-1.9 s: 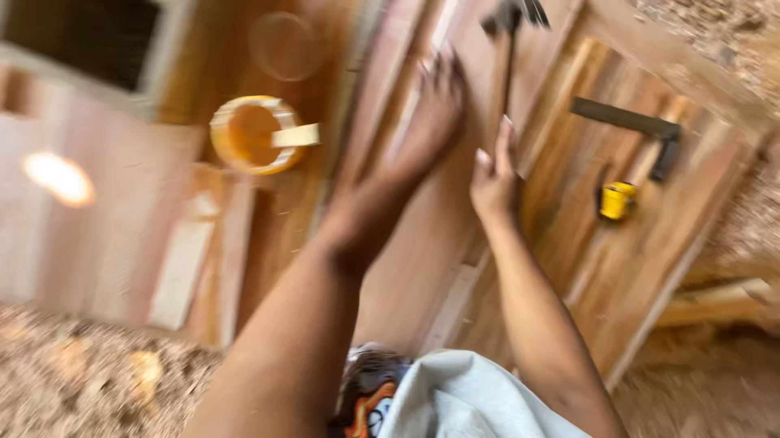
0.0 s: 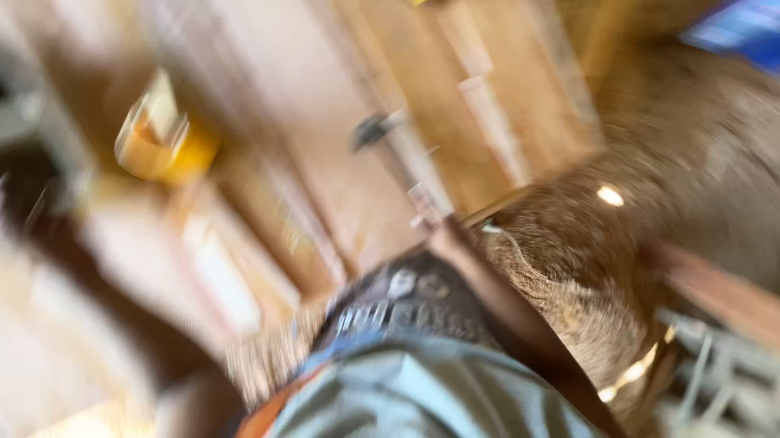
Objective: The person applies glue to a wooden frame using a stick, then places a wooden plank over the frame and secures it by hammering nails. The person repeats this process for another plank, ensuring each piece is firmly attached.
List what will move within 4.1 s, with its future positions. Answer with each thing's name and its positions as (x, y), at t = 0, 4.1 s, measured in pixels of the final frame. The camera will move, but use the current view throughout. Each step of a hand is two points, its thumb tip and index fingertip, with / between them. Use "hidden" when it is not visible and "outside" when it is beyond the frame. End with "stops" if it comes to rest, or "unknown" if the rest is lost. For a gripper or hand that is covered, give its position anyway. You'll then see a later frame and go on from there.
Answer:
claw hammer with wooden handle: (395, 167) (355, 124)
right hand: (417, 219)/(412, 190) (375, 163)/(374, 132)

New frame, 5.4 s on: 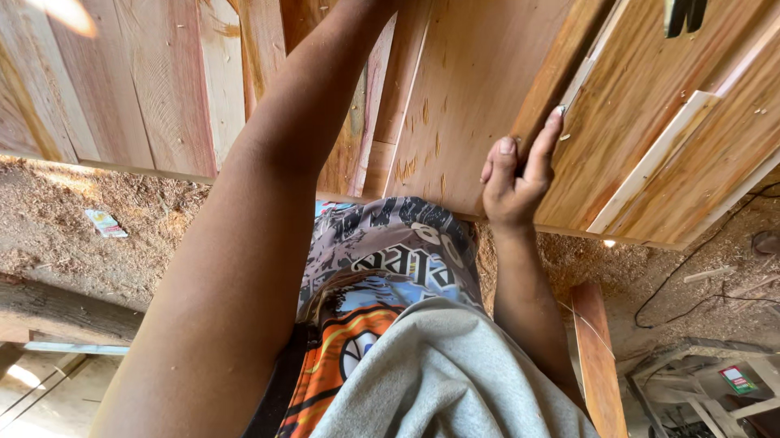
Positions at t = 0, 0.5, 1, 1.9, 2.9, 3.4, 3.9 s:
claw hammer with wooden handle: (564, 63) (502, 44) (590, 62) (493, 40) (590, 153) (572, 171) (572, 171)
right hand: (506, 139)/(552, 104) (490, 132)/(532, 92) (508, 143)/(569, 113) (484, 121)/(535, 91) (567, 180)/(583, 162) (453, 260)/(451, 261) (385, 298)/(381, 303)

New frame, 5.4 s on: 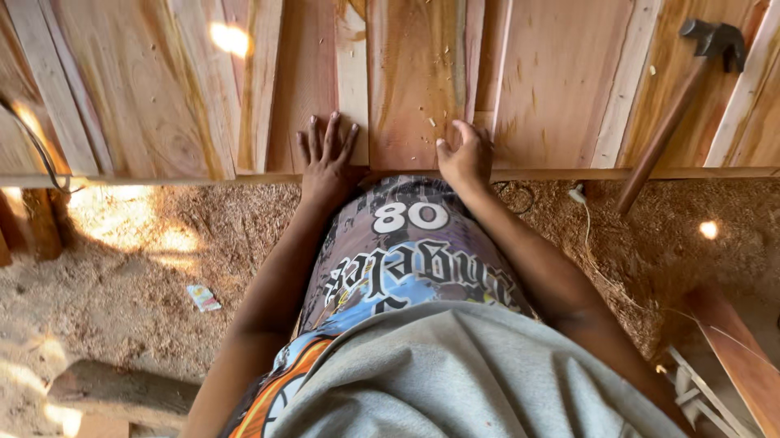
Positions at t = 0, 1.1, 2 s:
left hand: (373, 177)/(357, 126) (361, 177)/(346, 115) (374, 171)/(360, 109)
right hand: (440, 141)/(456, 123) (437, 103)/(461, 65) (438, 173)/(438, 156)

